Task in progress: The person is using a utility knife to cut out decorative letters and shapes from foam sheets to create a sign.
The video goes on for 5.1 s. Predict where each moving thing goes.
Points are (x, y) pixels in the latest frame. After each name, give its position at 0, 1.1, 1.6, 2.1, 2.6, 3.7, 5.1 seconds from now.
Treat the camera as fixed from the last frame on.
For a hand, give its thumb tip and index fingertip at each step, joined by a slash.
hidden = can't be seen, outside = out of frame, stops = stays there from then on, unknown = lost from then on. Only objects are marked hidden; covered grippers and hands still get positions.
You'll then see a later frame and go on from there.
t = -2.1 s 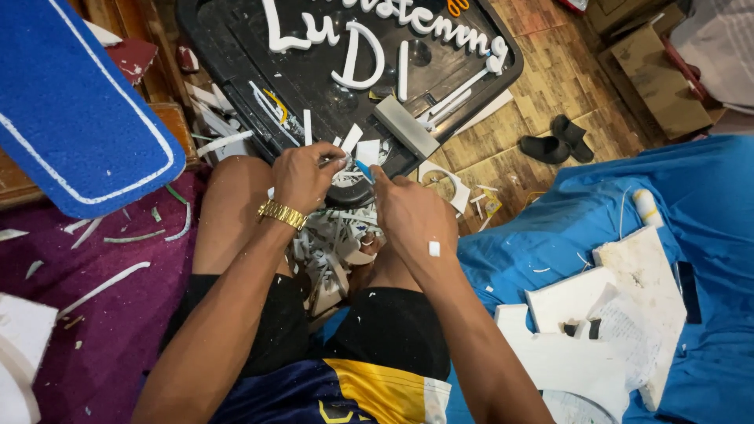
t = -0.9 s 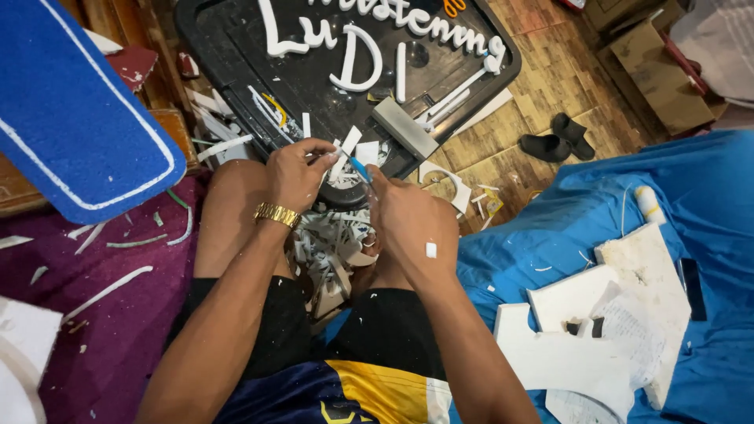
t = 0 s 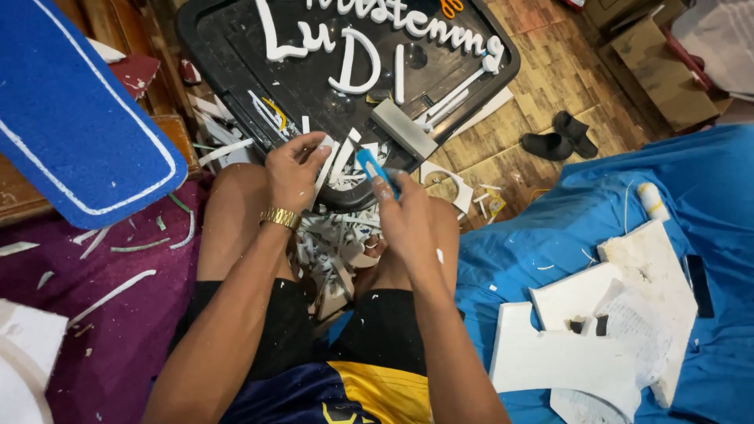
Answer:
blue utility knife: (375, 171) (358, 180) (355, 184) (395, 198) (372, 197) (349, 184) (381, 203)
white foam letter strip: (324, 167) (324, 155) (323, 155) (325, 187) (325, 181) (326, 179) (342, 194)
right hand: (377, 185)/(377, 176) (374, 180)/(368, 180) (375, 180)/(367, 180) (377, 214)/(388, 221) (365, 215)/(369, 208) (362, 220)/(357, 175) (361, 215)/(374, 219)

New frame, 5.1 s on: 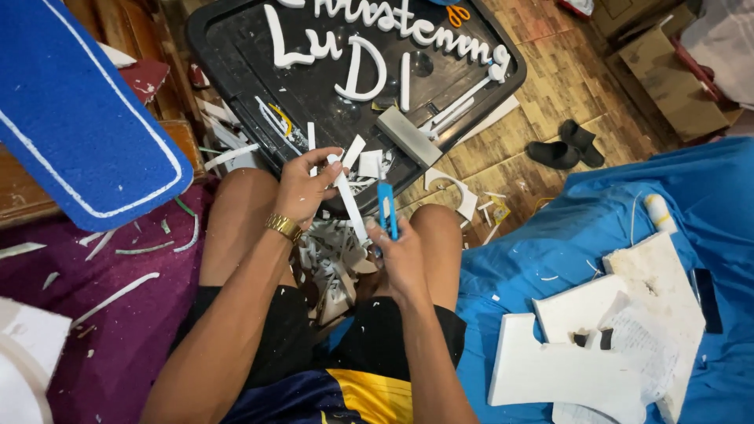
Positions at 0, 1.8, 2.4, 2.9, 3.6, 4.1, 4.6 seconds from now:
blue utility knife: (388, 210) (478, 127) (476, 134) (475, 136) (388, 162) (386, 160) (381, 163)
white foam letter strip: (349, 200) (428, 89) stops
thin white foam offcut strip: (311, 140) (311, 140) (311, 140) (311, 140) (311, 140) (339, 156) hidden
left hand: (339, 162)/(338, 150) (427, 118)/(487, 117) unknown
right hand: (367, 221)/(380, 226) (459, 129)/(464, 137) (456, 137)/(459, 149) (458, 138)/(458, 149) (375, 172)/(384, 176) (378, 171)/(390, 154) (365, 176)/(373, 183)

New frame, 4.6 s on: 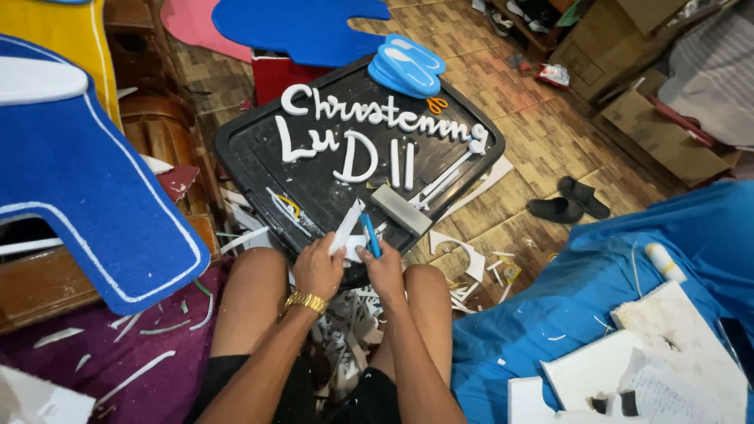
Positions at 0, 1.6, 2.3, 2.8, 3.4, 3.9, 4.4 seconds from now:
blue utility knife: (371, 234) (340, 260) (526, 291) (579, 354) (566, 306) (536, 297) (397, 277)
large notched white foam sheet: (536, 412) (536, 412) (536, 412) (543, 370) (433, 277) (430, 263) (426, 266)
left hand: (341, 251)/(332, 236) (341, 322)/(337, 314) (473, 349)/(478, 335) (469, 361)/(471, 343) (360, 236)/(362, 222) (360, 267)/(352, 255) (361, 269)/(352, 264)
right hand: (358, 247)/(366, 253) (346, 290)/(354, 273) (514, 303)/(508, 308) (559, 343)/(556, 338) (547, 306)/(545, 324) (521, 303)/(521, 309) (388, 295)/(403, 277)

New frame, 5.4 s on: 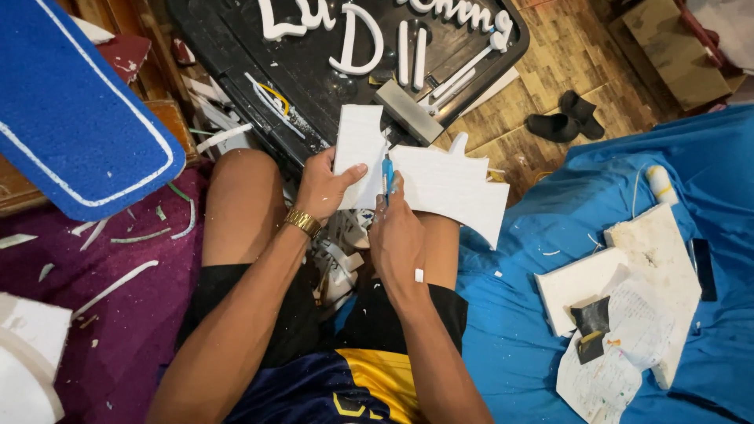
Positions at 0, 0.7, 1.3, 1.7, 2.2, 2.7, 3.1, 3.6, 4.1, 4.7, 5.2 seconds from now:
blue utility knife: (388, 175) (383, 202) (382, 214) (379, 227) (379, 236) (390, 265) (421, 193) (434, 201) (554, 314) (431, 201) (367, 147)
large notched white foam sheet: (422, 177) (420, 180) (422, 179) (422, 182) (425, 185) (405, 156) (404, 157) (424, 162) (573, 308) (555, 312) (555, 312)
left hand: (366, 167)/(356, 161) (364, 167)/(354, 160) (364, 167)/(354, 163) (364, 168)/(353, 166) (359, 172)/(354, 164) (343, 153)/(339, 145) (352, 153)/(342, 151) (362, 158)/(365, 157) (351, 171)/(349, 139) (340, 157)/(334, 143) (335, 154)/(333, 138)
right hand: (380, 199)/(399, 170) (378, 233)/(395, 198) (375, 248)/(393, 212) (373, 253)/(392, 220) (372, 267)/(392, 231) (383, 286)/(394, 259) (403, 183)/(412, 179) (420, 185)/(432, 188) (526, 312)/(536, 310) (427, 224)/(439, 196) (393, 177)/(373, 142)

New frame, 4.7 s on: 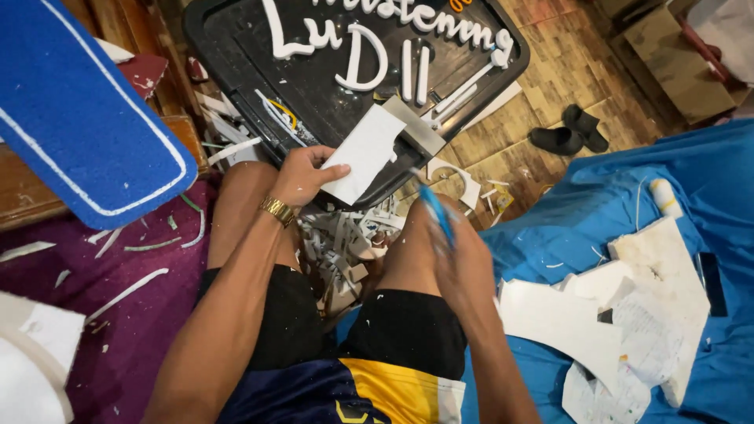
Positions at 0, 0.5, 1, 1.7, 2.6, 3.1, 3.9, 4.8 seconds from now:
blue utility knife: (436, 213) (375, 163) (369, 158) (361, 157) (360, 165) (362, 170) (360, 172) (360, 178)
small rectangular white foam piece: (363, 153) (359, 153) (359, 153) (358, 153) (353, 150) (351, 148) (346, 143) (349, 140)
left hand: (349, 172)/(343, 159) (344, 169)/(342, 154) (340, 162)/(340, 154) (338, 162)/(336, 151) (340, 166)/(333, 155) (341, 162)/(331, 153) stops
right hand: (432, 235)/(444, 208) (400, 190)/(381, 157) (397, 179)/(379, 156) (385, 182)/(374, 163) (379, 187)/(373, 168) (379, 193)/(375, 171) (371, 196)/(371, 180) (368, 197)/(372, 196)

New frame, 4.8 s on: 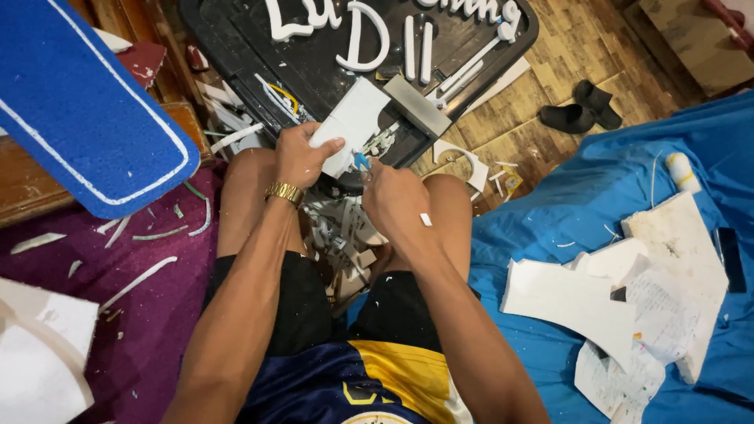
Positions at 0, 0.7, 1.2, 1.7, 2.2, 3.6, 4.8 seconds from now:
blue utility knife: (362, 163) (364, 166) (365, 164) (385, 170) (373, 176) (376, 177) (380, 183)
small rectangular white foam piece: (350, 125) (349, 123) (352, 124) (337, 106) (334, 106) (336, 105) (336, 124)
left hand: (342, 142)/(330, 134) (340, 140)/(330, 131) (342, 141)/(332, 132) (333, 125)/(323, 124) (333, 126)/(321, 126) (334, 124)/(322, 123) (342, 131)/(331, 128)
right hand: (371, 181)/(374, 181) (369, 180)/(372, 183) (373, 171)/(375, 166) (389, 184)/(389, 172) (383, 175)/(387, 172) (383, 173)/(385, 169) (386, 171)/(381, 176)

